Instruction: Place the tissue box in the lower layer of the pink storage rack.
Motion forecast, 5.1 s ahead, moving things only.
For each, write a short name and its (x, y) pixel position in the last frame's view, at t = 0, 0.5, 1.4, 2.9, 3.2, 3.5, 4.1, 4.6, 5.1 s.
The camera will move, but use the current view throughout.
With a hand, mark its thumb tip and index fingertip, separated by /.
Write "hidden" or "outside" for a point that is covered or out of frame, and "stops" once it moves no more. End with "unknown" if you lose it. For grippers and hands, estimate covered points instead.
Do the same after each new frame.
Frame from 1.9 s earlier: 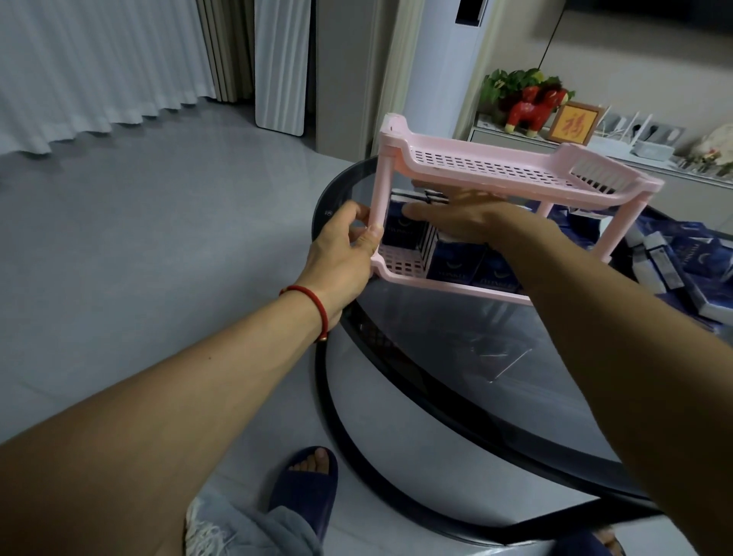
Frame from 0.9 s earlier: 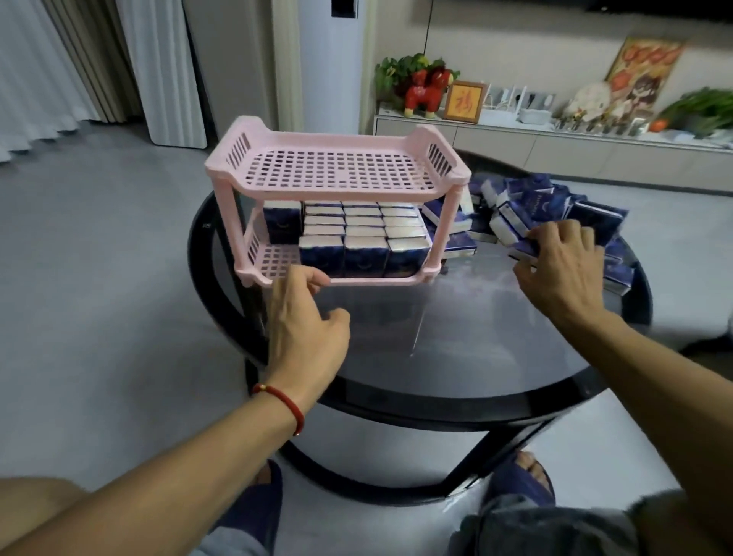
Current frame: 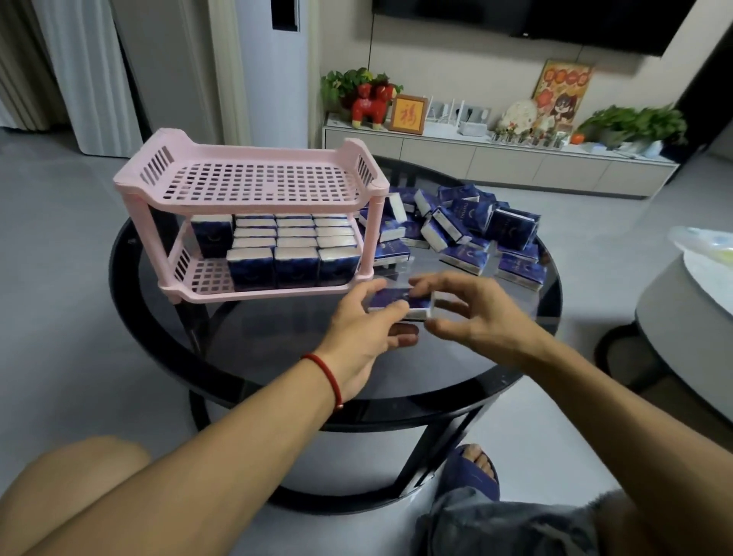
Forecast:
blue tissue pack: (401, 304) (393, 299) (373, 323) (190, 264) (204, 254) (211, 250) (201, 241) stops
blue tissue pack: (521, 271) (505, 278) (387, 314) (207, 237) (212, 228) (217, 226) (203, 219) stops
left hand: (406, 305)/(389, 278) (391, 298)/(374, 283) (386, 324)/(377, 296) (167, 258)/(171, 251) (162, 248)/(167, 253) (160, 247)/(165, 253) (156, 244)/(160, 249) stops
right hand: (424, 321)/(410, 299) (507, 293)/(514, 278) (398, 341)/(383, 277) (199, 264)/(213, 230) (213, 251)/(221, 213) (218, 252)/(234, 219) (186, 268)/(227, 270) (167, 269)/(208, 260) (178, 268)/(212, 267)

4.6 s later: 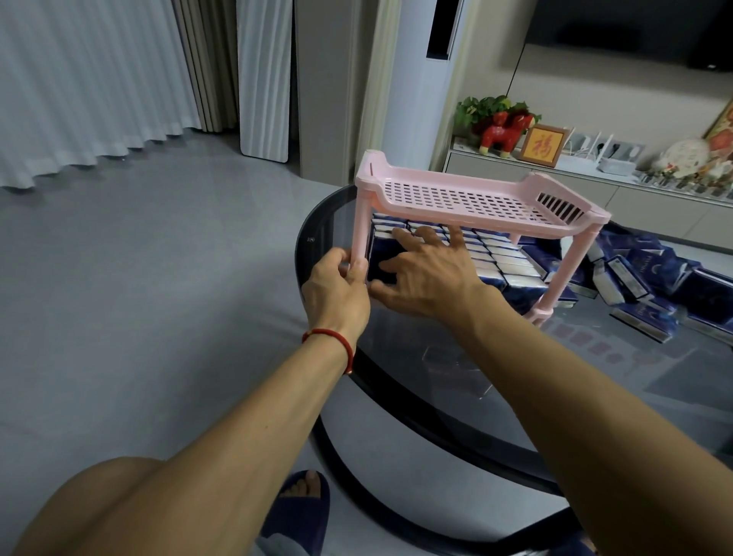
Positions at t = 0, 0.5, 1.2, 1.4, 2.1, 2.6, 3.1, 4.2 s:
blue tissue pack: (645, 320) (645, 320) (645, 320) (645, 320) (618, 356) (560, 346) (545, 348) (500, 362)
blue tissue pack: (629, 279) (629, 279) (629, 279) (629, 279) (629, 279) (643, 298) (647, 319) (502, 335)
left hand: (358, 250)/(357, 254) (358, 250)/(356, 254) (357, 263)/(359, 268) (358, 266)/(367, 268) (542, 358)/(545, 339) (551, 348)/(557, 327) (546, 359)/(532, 338) (486, 370)/(478, 317)
right hand: (363, 275)/(382, 271) (368, 275)/(384, 278) (456, 355)/(444, 342) (547, 342)/(542, 339) (614, 376)/(626, 355) (630, 324)/(652, 302) (632, 336)/(676, 314) (504, 374)/(509, 327)

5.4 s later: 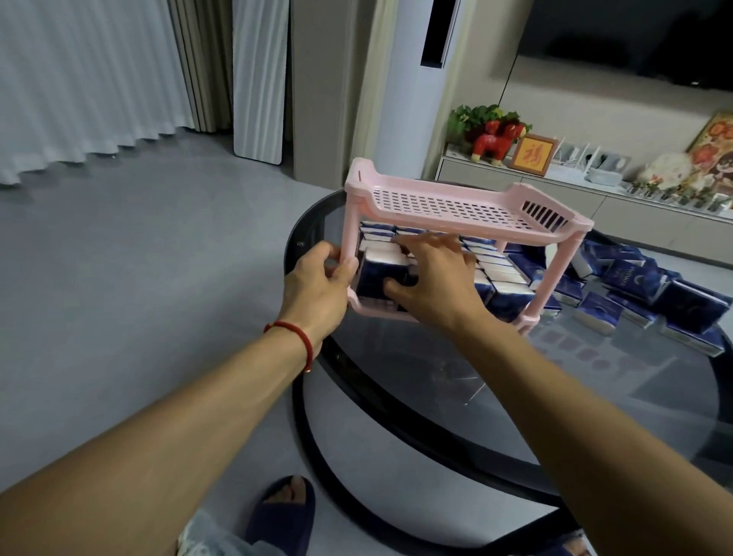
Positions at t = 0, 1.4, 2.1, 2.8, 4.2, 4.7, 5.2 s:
blue tissue pack: (384, 273) (375, 289) (375, 279) (384, 269) stops
blue tissue pack: (599, 312) (599, 312) (599, 312) (599, 312) (378, 290) (382, 292) (389, 292)
left hand: (350, 253)/(351, 259) (346, 252)/(345, 257) (349, 249)/(346, 256) (355, 305)/(339, 278) (363, 298)/(383, 267) (362, 303)/(383, 272) (408, 313)/(415, 267)
right hand: (387, 280)/(395, 239) (347, 284)/(353, 261) (369, 293)/(361, 241) (598, 338)/(600, 320) (528, 302)/(529, 305) (527, 319)/(553, 300) (454, 343)/(457, 286)

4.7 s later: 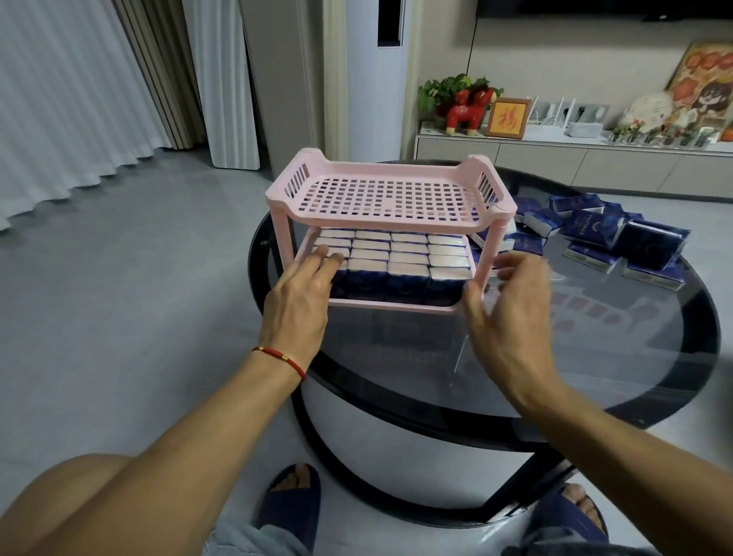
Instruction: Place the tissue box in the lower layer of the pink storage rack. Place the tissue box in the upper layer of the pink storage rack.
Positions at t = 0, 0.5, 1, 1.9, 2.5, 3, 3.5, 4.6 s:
blue tissue pack: (504, 264) (504, 264) (504, 264) (489, 265) (572, 312) (553, 299) (550, 306) (496, 324)
blue tissue pack: (651, 244) (651, 244) (651, 244) (651, 244) (651, 244) (644, 243) (636, 281) (499, 288)
left hand: (318, 289)/(333, 257) (360, 292)/(361, 247) (362, 288)/(357, 249) (486, 325)/(507, 295) (573, 317)/(572, 303) (554, 292)/(549, 268) (553, 309)/(556, 270) (497, 336)/(505, 277)
right hand: (469, 280)/(492, 258) (407, 314)/(404, 260) (409, 325)/(401, 259) (509, 286)/(498, 251) (565, 336)/(584, 306) (646, 267)/(671, 231) (646, 284)/(651, 256) (533, 263)/(517, 261)

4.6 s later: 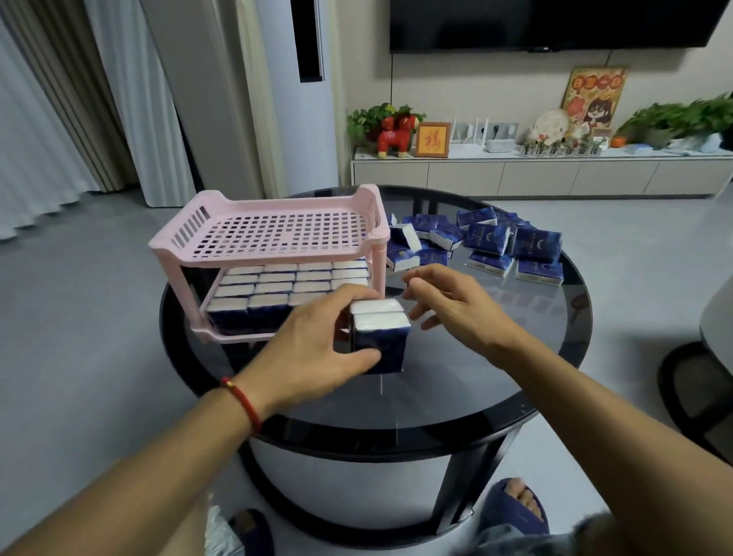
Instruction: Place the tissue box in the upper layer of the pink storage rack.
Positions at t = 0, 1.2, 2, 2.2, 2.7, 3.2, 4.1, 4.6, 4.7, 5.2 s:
blue tissue pack: (380, 342) (348, 200) (348, 203) (348, 201) (351, 201) (356, 234) stops
blue tissue pack: (377, 308) (352, 174) (347, 174) (347, 172) (349, 173) (349, 193) stops
blue tissue pack: (539, 271) (539, 271) (539, 271) (539, 271) (539, 271) (539, 271) (501, 324) (464, 333) (463, 334) (450, 352)
blue tissue pack: (536, 243) (536, 243) (536, 243) (536, 243) (536, 243) (536, 243) (536, 243) (526, 258) (522, 259) (471, 337)
left hand: (377, 354)/(380, 297) (345, 220)/(355, 169) (352, 217)/(340, 157) (353, 214)/(344, 169) (361, 216)/(339, 153) (457, 311)/(478, 296) (492, 323)/(487, 298) (456, 339)/(458, 312) (454, 338)/(458, 318) (437, 346)/(459, 344)
right hand: (413, 281)/(404, 280) (385, 284)/(380, 275) (384, 285)/(381, 275) (383, 286)/(381, 273) (384, 285)/(381, 273) (505, 289)/(507, 274) (518, 333)/(501, 317) (527, 275)/(549, 264) (523, 280)/(539, 272) (496, 360)/(484, 323)

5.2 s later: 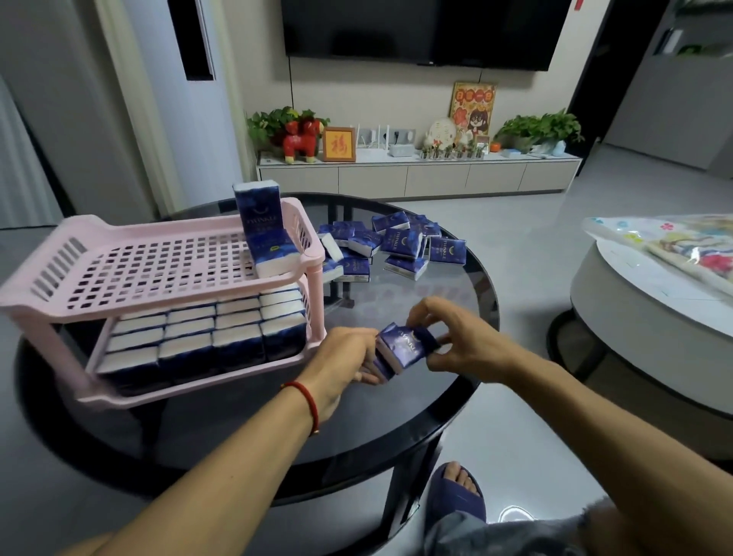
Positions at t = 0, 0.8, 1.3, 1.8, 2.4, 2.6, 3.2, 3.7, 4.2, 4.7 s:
blue tissue pack: (274, 252) (274, 252) (275, 251) (262, 217) (262, 217) (261, 216) (258, 215) (258, 218) (260, 217) (249, 212)
blue tissue pack: (259, 207) (259, 207) (259, 207) (261, 184) (262, 183) (261, 183) (249, 187) (254, 185) (254, 184) (247, 188)
blue tissue pack: (384, 359) (371, 349) (367, 349) (367, 348) (366, 346) (366, 347) (366, 347) (365, 347) (379, 307) (276, 201)
blue tissue pack: (404, 345) (371, 322) (370, 318) (370, 315) (369, 312) (370, 313) (370, 313) (369, 313) (389, 272) (282, 158)
left hand: (372, 357)/(392, 351) (301, 351)/(322, 315) (284, 262)/(278, 240) (250, 191)/(261, 178) (258, 223)/(263, 177) (264, 230)/(261, 171) (263, 224)/(256, 186) (262, 233)/(253, 167) (266, 228)/(259, 173) (257, 240)/(263, 183)
right hand: (428, 361)/(412, 327) (370, 355)/(356, 313) (364, 348)/(355, 310) (363, 348)/(354, 309) (361, 344)/(353, 305) (361, 346)/(353, 305) (361, 346)/(352, 305) (361, 347)/(353, 307) (379, 310)/(375, 271) (289, 207)/(274, 162)

